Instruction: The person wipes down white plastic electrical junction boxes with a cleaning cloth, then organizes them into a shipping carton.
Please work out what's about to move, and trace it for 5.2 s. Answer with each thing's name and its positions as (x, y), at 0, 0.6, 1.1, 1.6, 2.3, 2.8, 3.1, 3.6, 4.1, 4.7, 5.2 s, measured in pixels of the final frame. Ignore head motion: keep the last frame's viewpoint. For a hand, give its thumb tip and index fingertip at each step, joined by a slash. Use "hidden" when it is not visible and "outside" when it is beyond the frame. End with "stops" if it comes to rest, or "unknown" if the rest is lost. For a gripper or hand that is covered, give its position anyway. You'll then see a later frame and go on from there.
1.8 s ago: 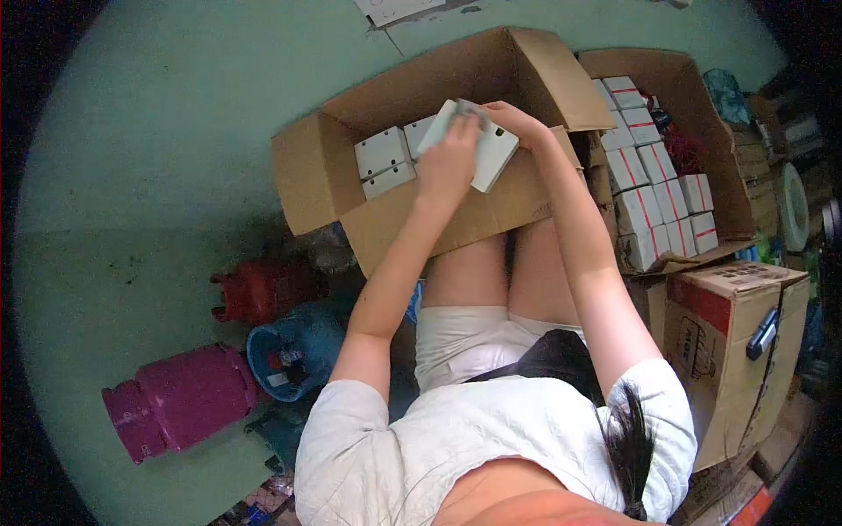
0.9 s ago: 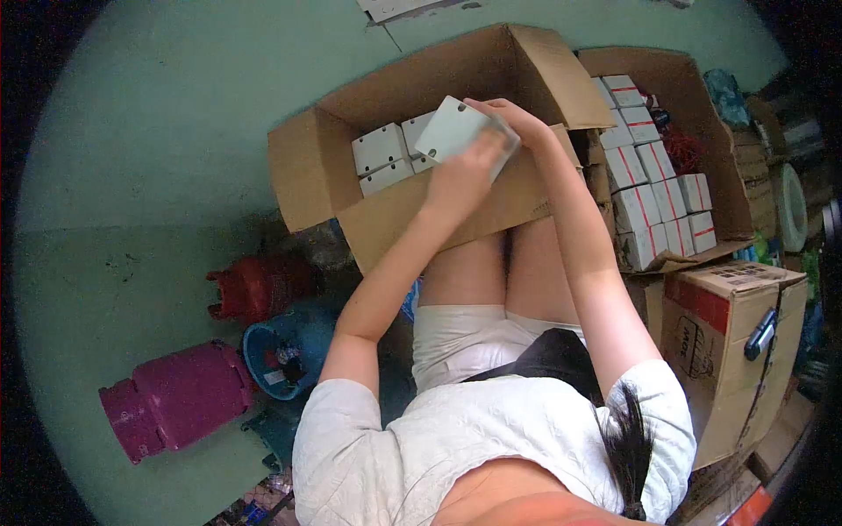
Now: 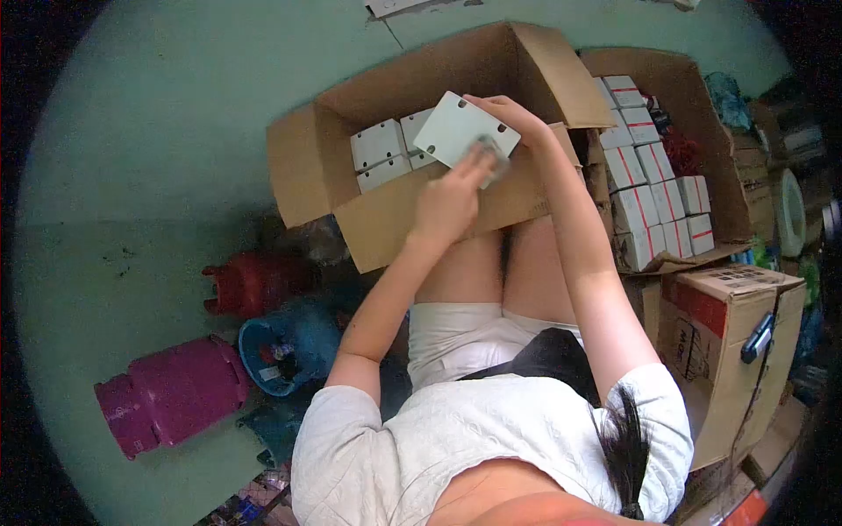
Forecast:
white plastic junction box: (467, 137) (472, 139) (469, 134) (477, 84) (463, 105) (468, 102) (474, 98) (504, 86) (524, 115) (521, 128) (521, 131)
gray cleaning cloth: (489, 158) (429, 140) (463, 166) (389, 111) (478, 105) (439, 93) (443, 73) (436, 75) (513, 78) (518, 101) (518, 96)
left hand: (466, 184)/(484, 153) (424, 170)/(433, 139) (436, 196)/(450, 168) (385, 145)/(383, 110) (456, 139)/(471, 106) (444, 126)/(451, 92) (441, 106)/(449, 75) (417, 104)/(430, 68) (483, 104)/(513, 80) (489, 125)/(517, 107) (492, 124)/(522, 102)
right hand: (467, 98)/(463, 116) (465, 98)/(464, 116) (468, 94)/(469, 111) (497, 78)/(502, 73) (465, 119)/(492, 112) (467, 120)/(490, 110) (475, 115)/(496, 107) (541, 71)/(521, 71) (530, 80)/(501, 88) (526, 87)/(497, 99) (529, 87)/(501, 97)

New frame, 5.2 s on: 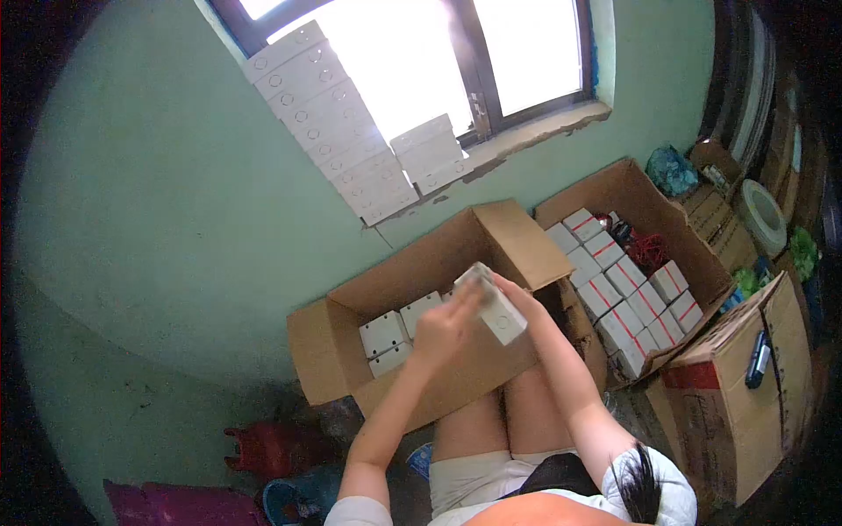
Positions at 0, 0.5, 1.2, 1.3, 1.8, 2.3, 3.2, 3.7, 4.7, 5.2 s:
white plastic junction box: (493, 306) (488, 306) (482, 286) (478, 285) (474, 287) (471, 282) (472, 285) (457, 279) stops
gray cleaning cloth: (479, 287) (513, 327) (498, 313) (491, 308) (495, 307) (484, 291) (447, 275) (469, 280) (431, 264) (471, 286)
left hand: (465, 313)/(482, 292) (481, 346)/(505, 331) (472, 335)/(491, 313) (466, 332)/(484, 311) (472, 331)/(497, 314) (466, 314)/(484, 295) (447, 310)/(461, 283) (452, 303)/(465, 279) (434, 293)/(441, 268) (453, 314)/(471, 293)
right hand: (492, 269)/(473, 282) (483, 273)/(468, 290) (489, 268)/(469, 276) (491, 269)/(470, 277) (489, 273)/(468, 281) (495, 273)/(475, 279) (487, 273)/(462, 277) (480, 277)/(459, 281) (481, 278)/(459, 291) (473, 282)/(457, 291)

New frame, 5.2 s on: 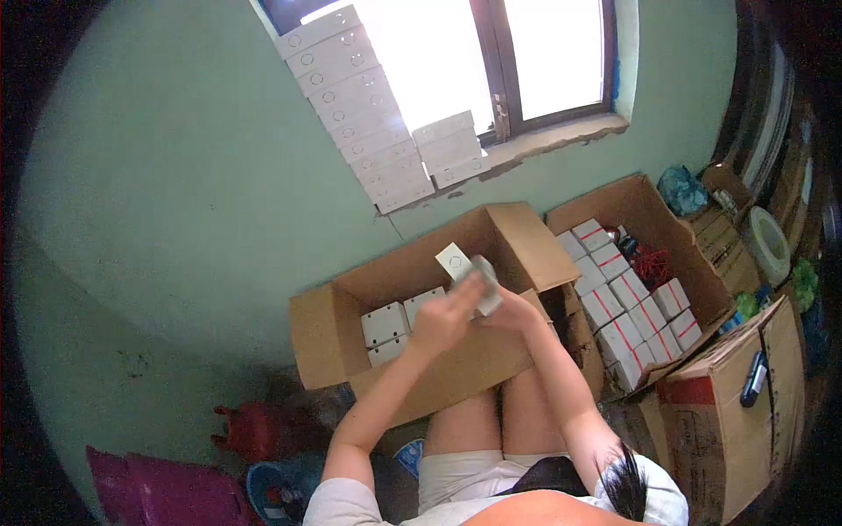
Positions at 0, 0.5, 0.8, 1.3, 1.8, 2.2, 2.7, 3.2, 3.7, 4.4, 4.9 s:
white plastic junction box: (464, 274) (470, 279) (466, 283) (453, 289) (455, 296) (458, 293) (468, 291) (469, 286) (471, 281) (483, 279) (482, 280)
gray cleaning cloth: (482, 280) (497, 295) (469, 267) (477, 305) (461, 301) (463, 299) (434, 269) (445, 274) (468, 303) (457, 300) (468, 296)
left hand: (461, 307)/(480, 287) (465, 316)/(488, 297) (454, 301)/(470, 275) (464, 325)/(483, 311) (443, 324)/(466, 306) (444, 323)/(466, 305) (438, 306)/(446, 279) (439, 305)/(449, 277) (447, 321)/(465, 305) (460, 331)/(457, 301) (471, 331)/(472, 299)
right hand: (482, 278)/(464, 285) (485, 284)/(467, 288) (483, 283)/(466, 292) (478, 284)/(463, 280) (480, 288)/(467, 279) (485, 283)/(464, 282) (489, 279)/(466, 284) (489, 278)/(468, 282) (495, 278)/(479, 276) (515, 270)/(490, 268) (516, 270)/(488, 266)

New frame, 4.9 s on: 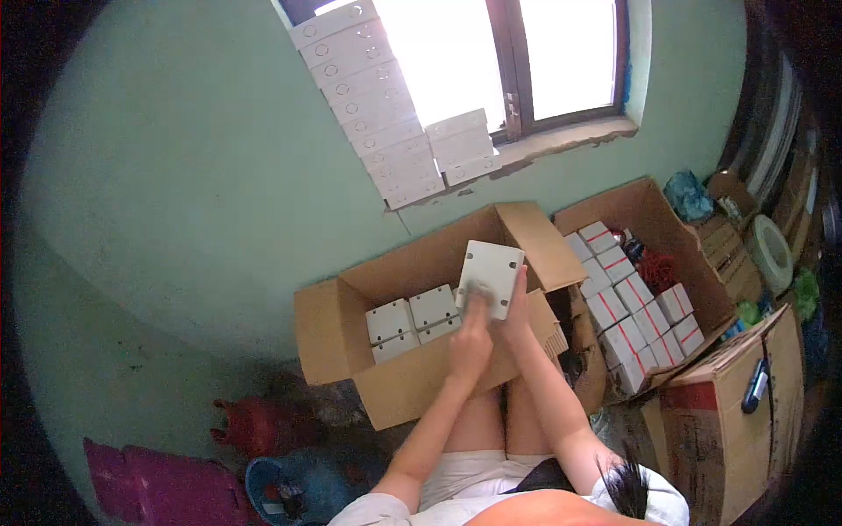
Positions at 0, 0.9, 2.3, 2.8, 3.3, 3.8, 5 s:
white plastic junction box: (491, 279) (490, 279) (482, 287) (480, 287) (476, 289) (475, 290) (487, 283)
gray cleaning cloth: (476, 295) (507, 300) (461, 272) (459, 265) (493, 273) (489, 269) (480, 295)
left hand: (479, 330)/(480, 297) (491, 329)/(501, 298) (467, 300)/(470, 273) (461, 293)/(460, 266) (489, 302)/(497, 276) (485, 301)/(489, 272) (478, 327)/(483, 297)
right hand: (525, 270)/(496, 265) (534, 272)/(494, 268) (519, 270)/(486, 271) (510, 269)/(483, 275) (509, 272)/(484, 274) (509, 272)/(483, 278) (523, 269)/(486, 270)

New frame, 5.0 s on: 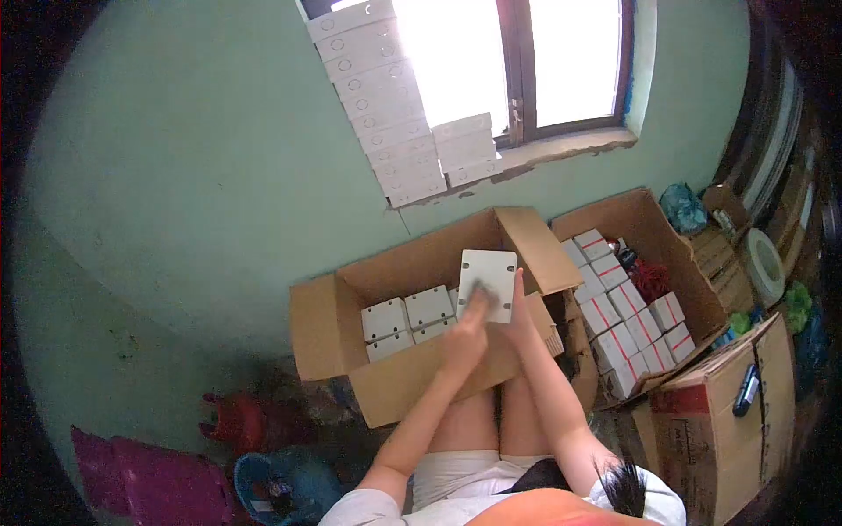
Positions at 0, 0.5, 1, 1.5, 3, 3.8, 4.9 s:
white plastic junction box: (487, 284) (488, 282) (491, 282) (486, 289) (468, 291) (469, 290) (463, 294)
gray cleaning cloth: (480, 295) (465, 293) (448, 298) (449, 321) (474, 287) (478, 310) (445, 271)
left hand: (478, 326)/(484, 297) (472, 327)/(473, 297) (452, 320)/(442, 296) (467, 307)/(469, 309) (470, 309)/(482, 287) (467, 320)/(473, 312) (450, 284)/(449, 284)
right hand: (522, 271)/(486, 271) (525, 268)/(488, 263) (526, 269)/(490, 261) (524, 271)/(483, 266) (508, 274)/(467, 286) (506, 276)/(465, 286) (494, 277)/(459, 290)

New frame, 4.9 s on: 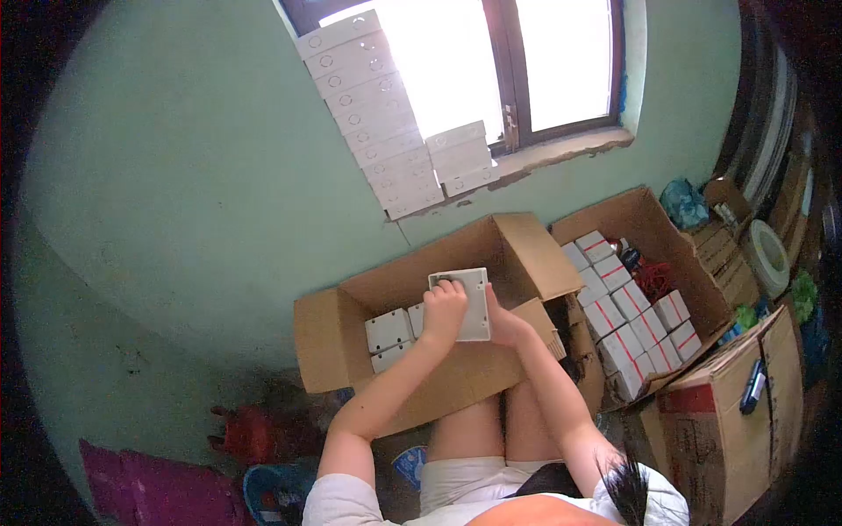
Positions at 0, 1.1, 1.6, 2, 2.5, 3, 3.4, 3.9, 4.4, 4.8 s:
gray cleaning cloth: (445, 281) (456, 308) (469, 314) (477, 328) hidden hidden hidden hidden (466, 273) (479, 280)
left hand: (449, 294)/(448, 294) (452, 319)/(452, 317) (465, 329)/(476, 326) (473, 334)/(477, 327) (457, 323)/(457, 321) (454, 290)/(455, 286) (452, 305)/(453, 302) (452, 308)/(453, 304) (453, 277)/(454, 270) (468, 278)/(473, 269)

